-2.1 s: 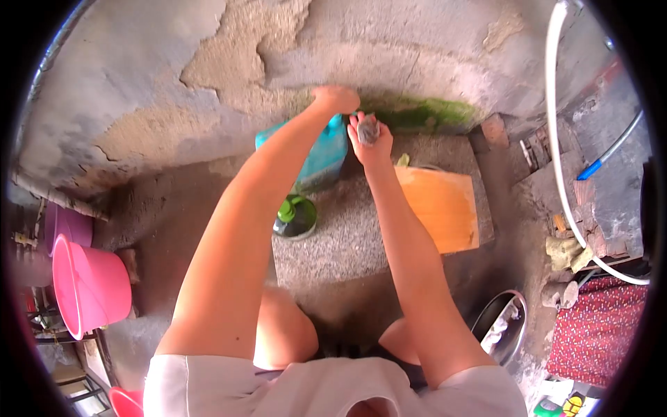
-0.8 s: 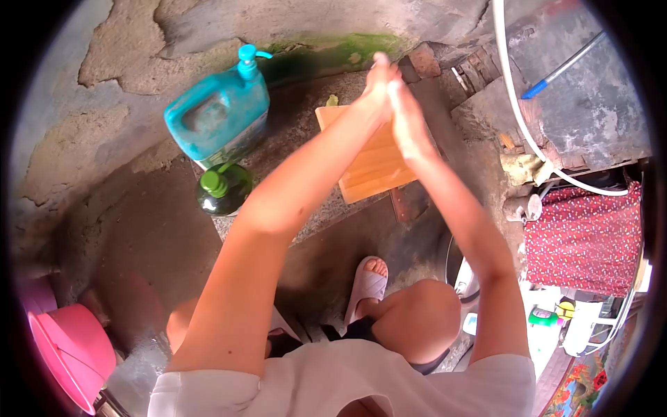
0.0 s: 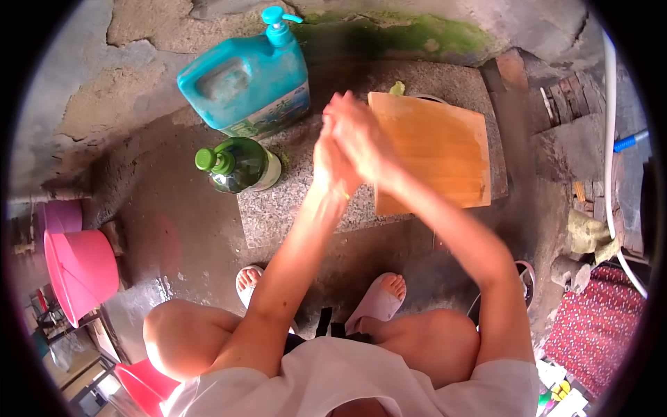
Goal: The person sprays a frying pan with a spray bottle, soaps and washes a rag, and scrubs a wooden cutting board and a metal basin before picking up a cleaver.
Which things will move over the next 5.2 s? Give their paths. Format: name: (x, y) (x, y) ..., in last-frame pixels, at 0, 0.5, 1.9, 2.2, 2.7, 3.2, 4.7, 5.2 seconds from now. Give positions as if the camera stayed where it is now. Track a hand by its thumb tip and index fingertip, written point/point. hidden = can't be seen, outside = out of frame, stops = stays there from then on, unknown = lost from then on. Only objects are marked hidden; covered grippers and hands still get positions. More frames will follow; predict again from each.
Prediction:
grey-white dish rag: hidden (349, 126) (343, 147) (324, 149) (336, 136) (360, 111) (456, 116) (454, 124)
left hand: (335, 121)/(356, 103) (343, 131)/(360, 119) (329, 130)/(337, 134) (303, 127)/(310, 135) (322, 124)/(340, 119) (335, 118)/(346, 116) (438, 83)/(456, 83) (433, 91)/(457, 91)
right hand: (342, 119)/(336, 101) (340, 118)/(337, 101) (360, 100)/(351, 81) (417, 105)/(391, 93) (382, 132)/(377, 120) (391, 116)/(387, 111) unknown

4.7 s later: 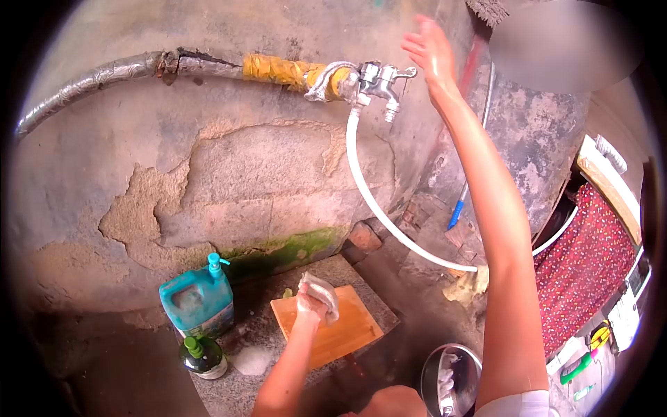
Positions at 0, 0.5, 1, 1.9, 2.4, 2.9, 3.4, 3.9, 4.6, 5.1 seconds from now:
grey-white dish rag: (322, 294) (323, 298) (301, 295) (307, 294) (316, 307) (334, 305) (271, 290) (238, 279) (247, 278) (247, 281)
left hand: (306, 281)/(316, 276) (305, 287)/(317, 280) (306, 291)/(301, 279) (306, 270)/(284, 259) (416, 88)/(399, 94) (247, 180)/(244, 178) (231, 236)/(226, 239) (230, 250)/(223, 254) (231, 248)/(224, 251) (226, 253)/(220, 250)
right hand: (426, 24)/(415, 21) (428, 166)/(413, 167) (307, 304)/(302, 300) (324, 285)/(315, 284) (323, 293)/(315, 297) (333, 292)/(327, 296) (273, 275)/(263, 278) (247, 264)/(237, 267) (259, 265)/(248, 265) (262, 271)/(249, 269)

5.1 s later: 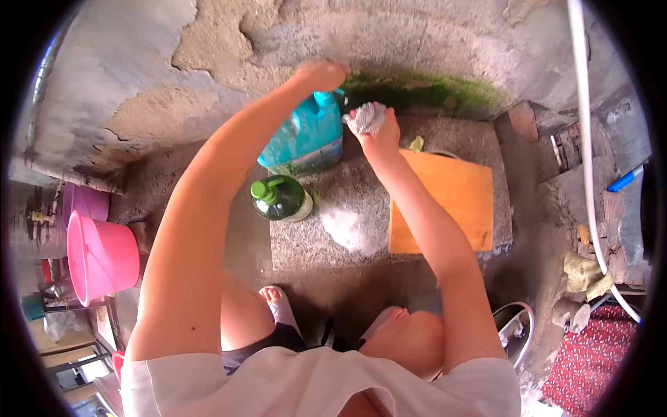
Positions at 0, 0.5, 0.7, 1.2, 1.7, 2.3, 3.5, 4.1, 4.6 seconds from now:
grey-white dish rag: (367, 118) (433, 135) (451, 185) (474, 171) (452, 190) (458, 233) (455, 203) (477, 195) (477, 215)
wooden cutting board: (441, 203) (441, 203) (441, 203) (432, 209) stops
left hand: (346, 76)/(339, 71) (382, 56)/(375, 39) (395, 187)/(373, 179) (404, 211)/(399, 207) (389, 204)/(383, 202) (386, 195)/(393, 200) (391, 205)/(394, 207) stops
right hand: (391, 110)/(373, 103) (444, 130)/(437, 122) (450, 189)/(454, 176) (468, 171)/(471, 163) (450, 198)/(448, 187) (453, 244)/(465, 229) (443, 215)/(457, 199) (475, 196)/(488, 186) (471, 220)/(480, 206)

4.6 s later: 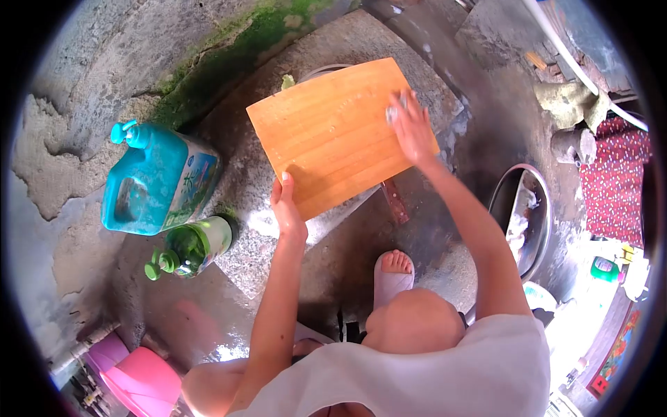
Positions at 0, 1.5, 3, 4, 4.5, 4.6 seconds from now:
grey-white dish rag: (397, 109) (422, 91) (391, 41) (459, 32) outside outside
wooden cutting board: (340, 136) (335, 131) (357, 108) (358, 111) (374, 82) (368, 89)
left hand: (285, 174)/(288, 169) (263, 162)/(271, 156) (307, 158)/(294, 138) (299, 171)/(286, 152) (308, 162)/(288, 133) (301, 172)/(282, 144)
right hand: (395, 118)/(393, 97) (411, 90)/(413, 82) (381, 41)/(380, 61) (467, 31)/(463, 34) outside outside

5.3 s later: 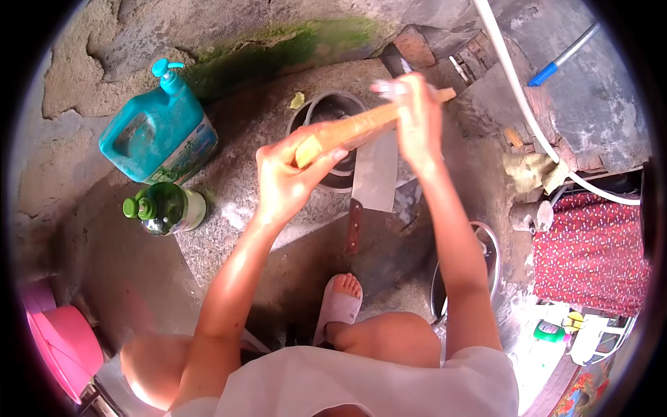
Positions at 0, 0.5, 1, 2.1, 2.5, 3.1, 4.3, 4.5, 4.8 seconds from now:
grey-white dish rag: (391, 90) (323, 110) (297, 130) (457, 85) (521, 55) (358, 21) (367, 64) (310, 83) (291, 136)
wooden cutting board: (365, 126) (363, 125) (355, 135) (365, 131) (379, 106) (336, 93) (332, 115) (313, 126) (310, 138)
left hand: (341, 153)/(331, 131) (339, 150)/(330, 139) (332, 157)/(326, 139) (333, 160)/(320, 139) (287, 150)/(278, 133) (330, 133)/(312, 107) (303, 153)/(288, 138) (309, 157)/(292, 142) (309, 164)/(297, 148)
right hand: (394, 85)/(394, 89) (333, 118)/(334, 112) (312, 133)/(314, 122) (470, 81)/(456, 83) (545, 61)/(525, 55) (374, 2)/(370, 15) (398, 69)/(374, 57) (347, 109)/(332, 74) (297, 130)/(304, 110)

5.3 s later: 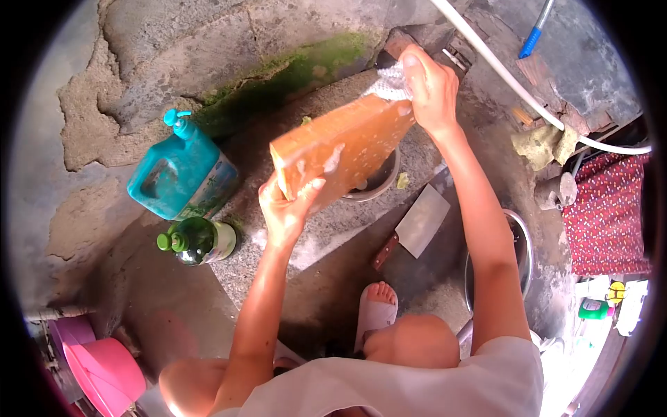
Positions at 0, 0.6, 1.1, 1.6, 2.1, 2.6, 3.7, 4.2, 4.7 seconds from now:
grey-white dish rag: (391, 83) (470, 54) (374, 98) (389, 92) (403, 86) (403, 83) (382, 82) (378, 76) (394, 90)
wooden cutting board: (339, 148) (344, 138) (334, 155) (331, 149) (332, 143) (336, 147) (333, 148) (304, 146) (296, 150)
left hand: (321, 180)/(309, 161) (320, 173)/(307, 155) (324, 182)/(306, 157) (316, 177)/(300, 157) (310, 176)/(295, 157) (315, 180)/(297, 158) (319, 182)/(294, 155) (290, 170)/(270, 153) (278, 179)/(257, 155)
right hand: (405, 56)/(403, 66) outside (385, 79)/(376, 89) (405, 108)/(377, 87) (431, 94)/(392, 67) (424, 92)/(380, 71) (394, 60)/(386, 48) (386, 39)/(375, 39) (403, 41)/(383, 34)

